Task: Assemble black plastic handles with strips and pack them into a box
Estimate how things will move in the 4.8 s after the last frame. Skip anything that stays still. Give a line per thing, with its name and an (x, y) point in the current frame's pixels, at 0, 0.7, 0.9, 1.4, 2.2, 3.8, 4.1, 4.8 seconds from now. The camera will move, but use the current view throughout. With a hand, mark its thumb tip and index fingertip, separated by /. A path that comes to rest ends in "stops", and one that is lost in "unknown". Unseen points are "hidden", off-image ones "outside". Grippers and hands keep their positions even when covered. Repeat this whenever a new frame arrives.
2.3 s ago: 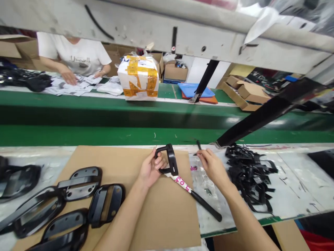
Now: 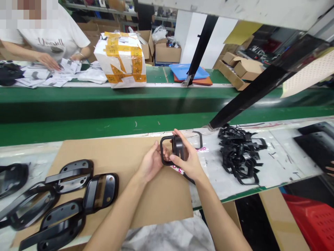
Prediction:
black plastic handle with base plate: (174, 150) (159, 157) (167, 148) (156, 147) (168, 155) (141, 149) (151, 150) (170, 152)
hammer with white-wrapped head: (184, 174) (184, 174) (183, 173) (181, 171) (187, 177) (195, 174) (187, 167) (189, 175)
left hand: (160, 139)/(164, 153) (153, 137)/(151, 157) (158, 140)/(161, 149) (154, 146)/(153, 150) (159, 150)/(161, 141) (153, 145)/(156, 149) unknown
right hand: (170, 154)/(174, 130) (157, 165)/(159, 139) (161, 155)/(168, 132) (176, 166)/(177, 158) (187, 176)/(178, 165) (183, 177)/(189, 183) (180, 169)/(178, 168) (183, 174)/(180, 163)

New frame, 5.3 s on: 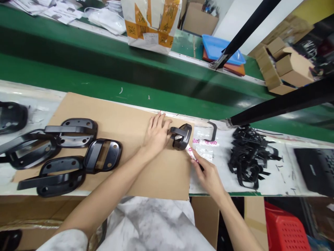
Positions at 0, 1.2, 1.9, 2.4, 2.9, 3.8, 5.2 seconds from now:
black plastic handle with base plate: (181, 137) (178, 136) (178, 137) (170, 130) (172, 130) (175, 130) (177, 139)
hammer with white-wrapped head: (196, 160) (192, 158) (193, 161) (206, 170) (205, 170) (199, 161) (191, 161)
left hand: (168, 132)/(171, 123) (171, 128)/(172, 121) (171, 128)/(173, 122) (173, 120)/(169, 130) (172, 123)/(165, 130) (171, 128)/(170, 129) (167, 132)/(173, 123)
right hand: (193, 161)/(189, 150) (192, 161)/(188, 149) (192, 161)/(187, 150) (209, 166)/(200, 160) (200, 167)/(202, 161) (192, 155)/(190, 152) (188, 156)/(185, 163)

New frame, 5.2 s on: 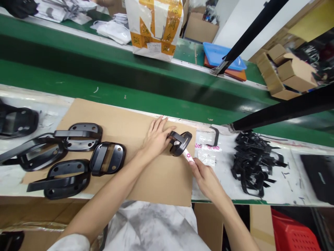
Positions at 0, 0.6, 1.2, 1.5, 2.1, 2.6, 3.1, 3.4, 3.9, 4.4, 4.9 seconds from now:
black plastic handle with base plate: (180, 143) (181, 141) (177, 139) (179, 144) (172, 130) (175, 136) (179, 141) (180, 140) (181, 140) (179, 145) (181, 141)
hammer with white-wrapped head: (194, 165) (193, 162) (198, 163) (207, 177) (204, 177) (200, 174) (195, 167) (199, 165) (197, 164) (199, 175) (194, 172)
left hand: (170, 136)/(175, 126) (170, 135)/(175, 126) (166, 132)/(172, 130) (179, 138)/(176, 134) (170, 127)/(166, 119) (167, 128)/(167, 129) (169, 134)/(173, 130) (169, 134)/(173, 130) (169, 134)/(173, 130) (170, 136)/(172, 136) (167, 138)/(174, 132)
right hand: (191, 160)/(188, 167) (190, 158)/(188, 166) (194, 158)/(194, 166) (202, 159)/(196, 164) (202, 162)/(193, 164) (195, 163)/(187, 167) (188, 161)/(184, 159) (189, 160)/(186, 160) (189, 160)/(189, 164) (196, 173)/(192, 165) (194, 171)/(189, 160)

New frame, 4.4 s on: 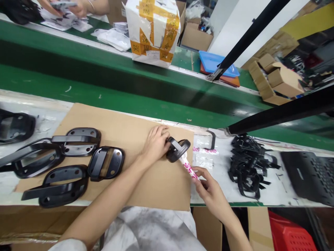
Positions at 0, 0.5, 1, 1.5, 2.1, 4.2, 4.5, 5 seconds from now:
black plastic handle with base plate: (177, 149) (179, 145) (180, 147) (179, 145) (179, 144) (168, 139) (176, 138) (173, 140)
hammer with white-wrapped head: (197, 179) (192, 176) (197, 175) (194, 173) (193, 169) (197, 177) (195, 182) (191, 179)
left hand: (168, 141)/(170, 140) (165, 142)/(172, 136) (165, 142)/(172, 137) (166, 141)/(172, 137) (165, 141)/(172, 137) (164, 132)/(165, 137) (162, 137)/(166, 133) (160, 135)/(165, 132)
right hand: (193, 177)/(190, 169) (192, 175)/(187, 163) (192, 173)/(187, 163) (193, 171)/(187, 161) (192, 169)/(187, 159) (191, 172)/(190, 166) (192, 172)/(186, 168) (188, 168)/(181, 169)

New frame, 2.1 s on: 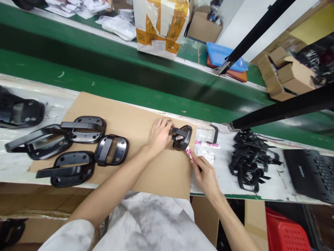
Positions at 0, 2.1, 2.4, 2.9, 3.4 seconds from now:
black plastic handle with base plate: (181, 137) (171, 131) (179, 131) (176, 133) (169, 129)
hammer with white-wrapped head: (195, 162) (198, 170) (196, 174) (193, 171) (191, 167)
left hand: (168, 134)/(174, 130) (168, 124)/(168, 129) (165, 130)/(169, 126) (163, 128)/(168, 126) (161, 124)/(166, 121)
right hand: (193, 162)/(189, 152) (192, 164)/(192, 160) (193, 165)/(187, 161) (190, 160)/(183, 162) (188, 158)/(181, 155)

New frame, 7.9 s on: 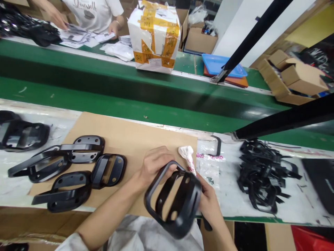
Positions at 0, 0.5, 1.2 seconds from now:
black plastic handle with base plate: (173, 199) (177, 200) (171, 163)
hammer with white-wrapped head: (194, 176) (191, 165) (196, 181)
left hand: (175, 164)/(177, 165) (173, 164)/(175, 164) (168, 146)/(172, 142)

